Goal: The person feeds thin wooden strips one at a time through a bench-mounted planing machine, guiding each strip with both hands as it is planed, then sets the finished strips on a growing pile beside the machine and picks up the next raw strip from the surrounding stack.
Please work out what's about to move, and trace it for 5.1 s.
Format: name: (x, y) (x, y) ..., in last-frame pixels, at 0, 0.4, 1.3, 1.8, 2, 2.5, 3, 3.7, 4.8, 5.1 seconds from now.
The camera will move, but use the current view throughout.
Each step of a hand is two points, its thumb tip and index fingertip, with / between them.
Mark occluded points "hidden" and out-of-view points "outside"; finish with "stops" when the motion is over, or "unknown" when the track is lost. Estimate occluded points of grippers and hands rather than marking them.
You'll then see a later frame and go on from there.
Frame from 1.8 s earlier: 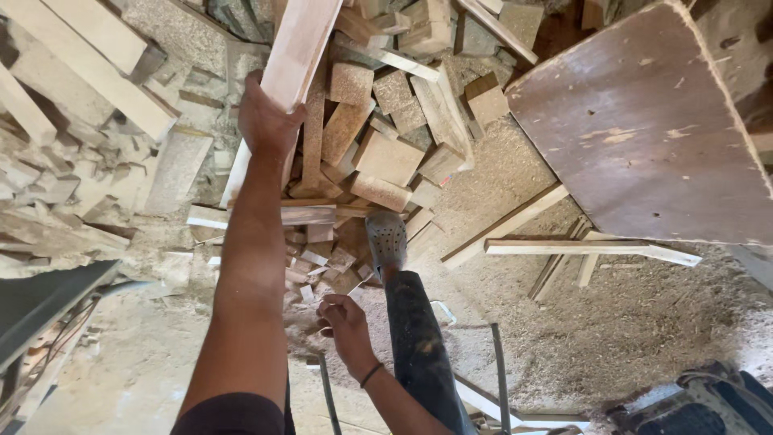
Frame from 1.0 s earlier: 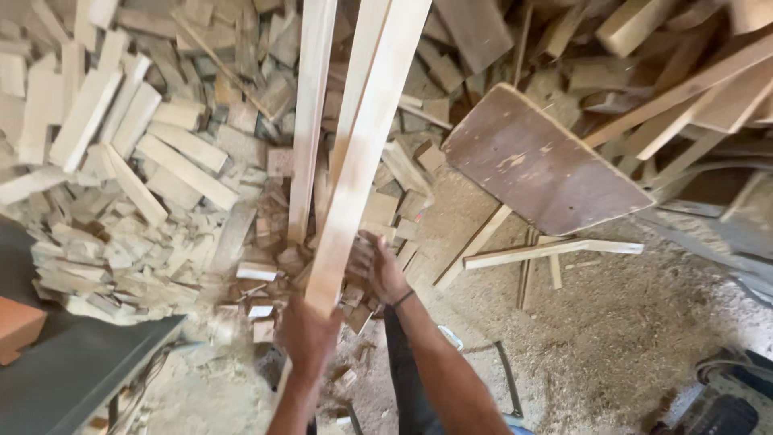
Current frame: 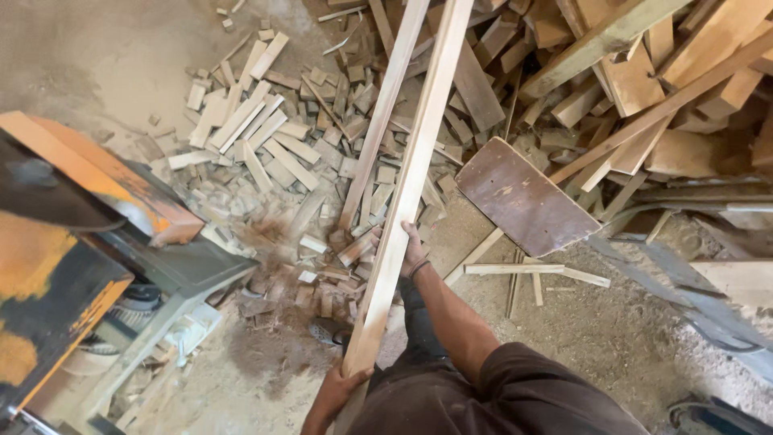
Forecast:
bundle of long pale wooden strips: (408, 193) (399, 190) (269, 327) (341, 264) (376, 249) (368, 252) (357, 282) (261, 279) (248, 202) (251, 211)
orange and black sliding saw table: (42, 302) (42, 302) (42, 302) (42, 302) (37, 350) (47, 371) (44, 413) (86, 370) stops
left hand: (371, 368)/(350, 355) (352, 359)/(320, 356) (217, 431)/(173, 424) (135, 381)/(102, 370) (114, 330)/(53, 324) (139, 337)/(101, 331) (161, 367)/(128, 359) (207, 385)/(150, 378) (189, 317)/(158, 306) (177, 343)/(145, 329)
right hand: (403, 221)/(381, 224) (400, 184)/(375, 202) (387, 229)/(300, 239) (445, 198)/(367, 208) (461, 191)/(385, 203) (455, 175)/(389, 186) (464, 218)/(394, 215) (475, 33)/(397, 39) (344, 75)/(298, 98) (354, 108)/(303, 126)

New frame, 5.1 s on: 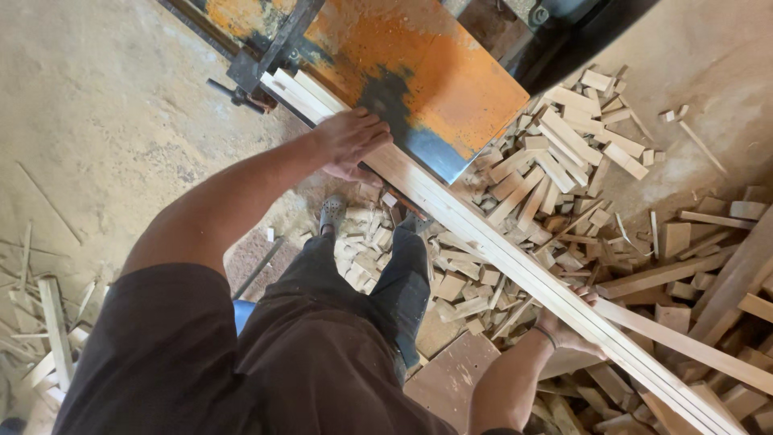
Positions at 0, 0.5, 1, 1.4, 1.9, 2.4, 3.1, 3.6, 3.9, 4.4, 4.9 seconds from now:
bundle of long pale wooden strips: (517, 266) (517, 267) (510, 264) (509, 264) (516, 279) (515, 278) (522, 281) (516, 276) (510, 264) (501, 271) (460, 385)
orange and black sliding saw table: (332, 42) (332, 42) (332, 42) (332, 42) (332, 42) (332, 42) (330, 22) (338, 25) (328, 31) (331, 35) (259, 109)
left hand: (379, 185)/(388, 134) (340, 165)/(342, 104) (329, 155)/(323, 98) (370, 196)/(392, 143) (371, 198)/(380, 144) (359, 186)/(377, 148) (362, 190)/(374, 140) (357, 182)/(368, 138) (362, 176)/(370, 125) (357, 176)/(364, 119) (297, 259)/(297, 213)
right hand: (608, 363)/(593, 303) (617, 341)/(602, 302) (605, 324)/(587, 296) (602, 323)/(589, 296) (592, 326)/(573, 291) (588, 328)/(568, 294) (595, 371)/(590, 320) (595, 369)/(594, 319) (608, 364)/(597, 317) (590, 358)/(601, 311) (478, 412)/(479, 366)

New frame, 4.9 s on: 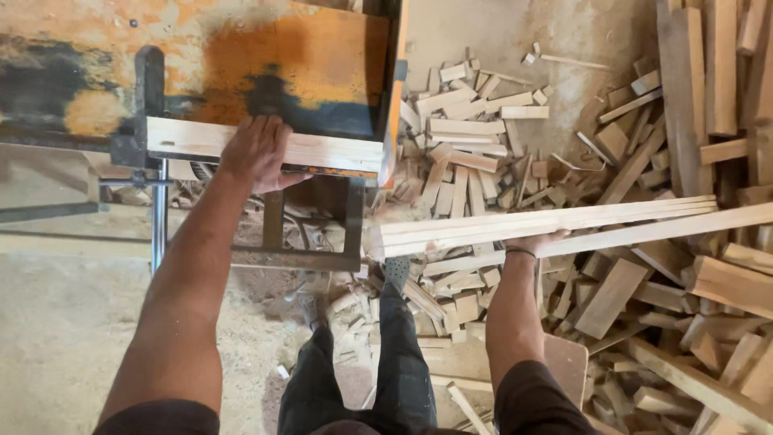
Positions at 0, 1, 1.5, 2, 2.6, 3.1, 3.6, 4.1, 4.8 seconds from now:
bundle of long pale wooden strips: (543, 222) (443, 369) (430, 349) (446, 327) (418, 340) (387, 323) (446, 348) (451, 233) (410, 212)
orange and black sliding saw table: (187, 66) (55, 160) outside stops
bundle of short wooden strips: (266, 145) (216, 227) (94, 276) hidden hidden hidden hidden hidden hidden
left hand: (306, 177)/(277, 126) (227, 247)/(211, 199) (58, 283)/(94, 257) unknown
right hand: (579, 227)/(547, 192) (459, 357)/(426, 350) (438, 341)/(411, 338) (445, 322)/(419, 319) (444, 316)/(423, 302) (416, 314)/(392, 282) (527, 350)/(481, 301) (603, 266)/(567, 223) (520, 234)/(484, 196)

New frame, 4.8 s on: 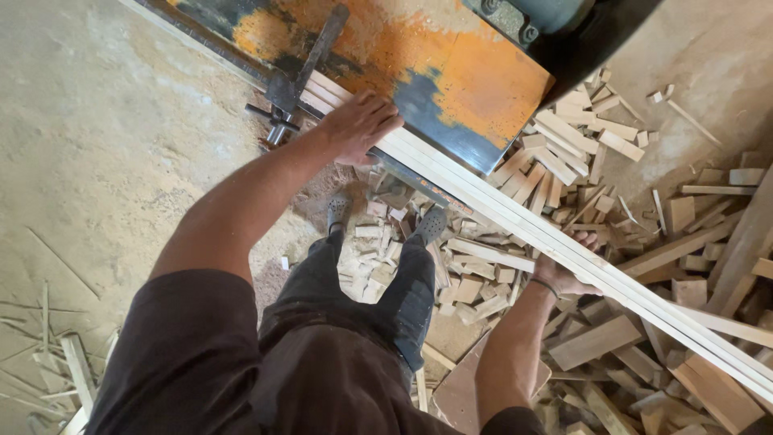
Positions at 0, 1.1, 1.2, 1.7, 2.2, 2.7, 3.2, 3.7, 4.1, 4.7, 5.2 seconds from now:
bundle of long pale wooden strips: (531, 230) (565, 219) (577, 209) (634, 133) (675, 267) (580, 394) outside outside outside outside (576, 338)
orange and black sliding saw table: (344, 48) (385, 23) (391, 13) outside outside (331, 7) (357, 70) stops
bundle of short wooden strips: hidden hidden hidden hidden (464, 45) (412, 140) (404, 151) (277, 63) outside (221, 21) (221, 21)
left hand: (379, 168)/(396, 112) (404, 149)/(409, 98) (409, 137)/(416, 82) (467, 58)/outside (452, 81)/(461, 11) (401, 167)/(405, 114) (400, 172)/(405, 122) unknown
right hand: (606, 294)/(596, 246) (664, 308)/(653, 260) (678, 299)/(665, 251) (737, 233)/(738, 185) (707, 302)/(706, 266) outside/(609, 391) outside outside outside outside outside/(674, 405)

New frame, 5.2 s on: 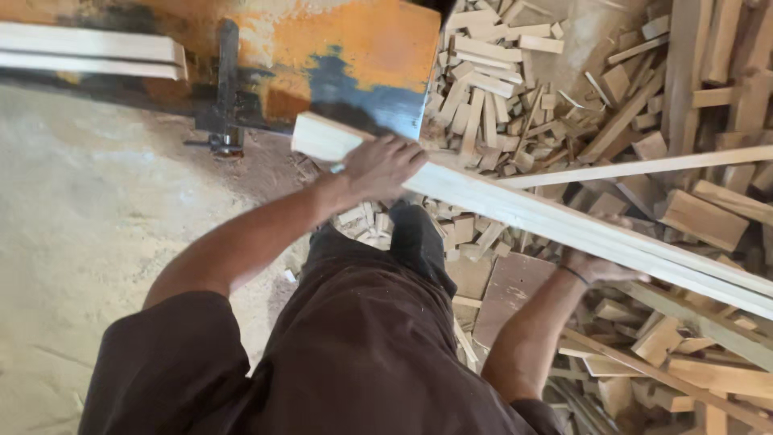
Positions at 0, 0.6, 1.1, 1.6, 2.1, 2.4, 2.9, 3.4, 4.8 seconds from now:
bundle of long pale wooden strips: (531, 209) (449, 144) (435, 144) (439, 150) (439, 152) (446, 151) (460, 99) (485, 9) (554, 332)
orange and black sliding saw table: (223, 54) (223, 54) (223, 54) (223, 54) (223, 54) (238, 33) outside outside (207, 34)
left hand: (415, 181)/(421, 146) (354, 145)/(340, 103) (331, 153)/(327, 105) (339, 153)/(327, 109) (343, 162)/(330, 115) (346, 159)/(332, 112) (351, 108)/(339, 54) (367, 18)/outside (352, 151)/(337, 104)
right hand: (650, 289)/(631, 228) (543, 183)/(519, 145) (529, 176)/(501, 142) (538, 155)/(513, 146) (541, 158)/(520, 149) (569, 173)/(543, 153) (600, 145)/(576, 108) (623, 63)/(609, 22) (582, 373)/(580, 318)

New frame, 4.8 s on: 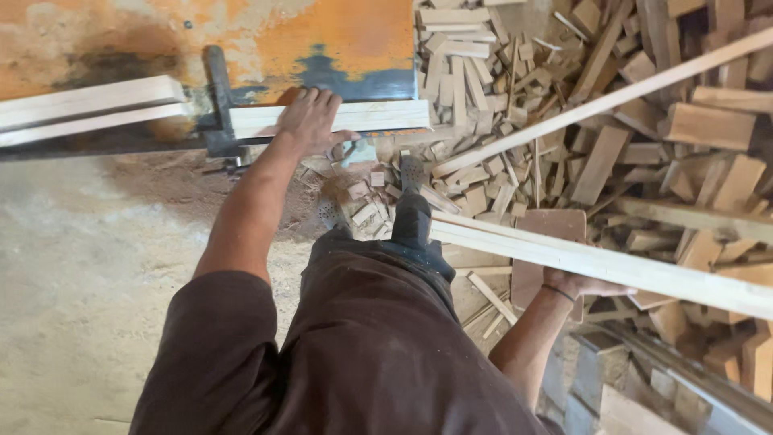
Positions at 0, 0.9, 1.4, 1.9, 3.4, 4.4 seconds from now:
bundle of long pale wooden strips: (598, 262) (509, 241) (503, 211) (496, 173) (376, 109) (375, 122)
orange and black sliding saw table: (193, 58) outside stops
bundle of short wooden strips: (330, 118) (117, 5) (79, 72) (97, 69) stops
left hand: (358, 137)/(331, 97) (83, 43)/outside (36, 78)/(11, 38) (427, 210)/(436, 152) (339, 141)/(301, 89) (342, 148)/(322, 106)
right hand: (637, 293)/(620, 242) (620, 292)/(620, 233) unknown

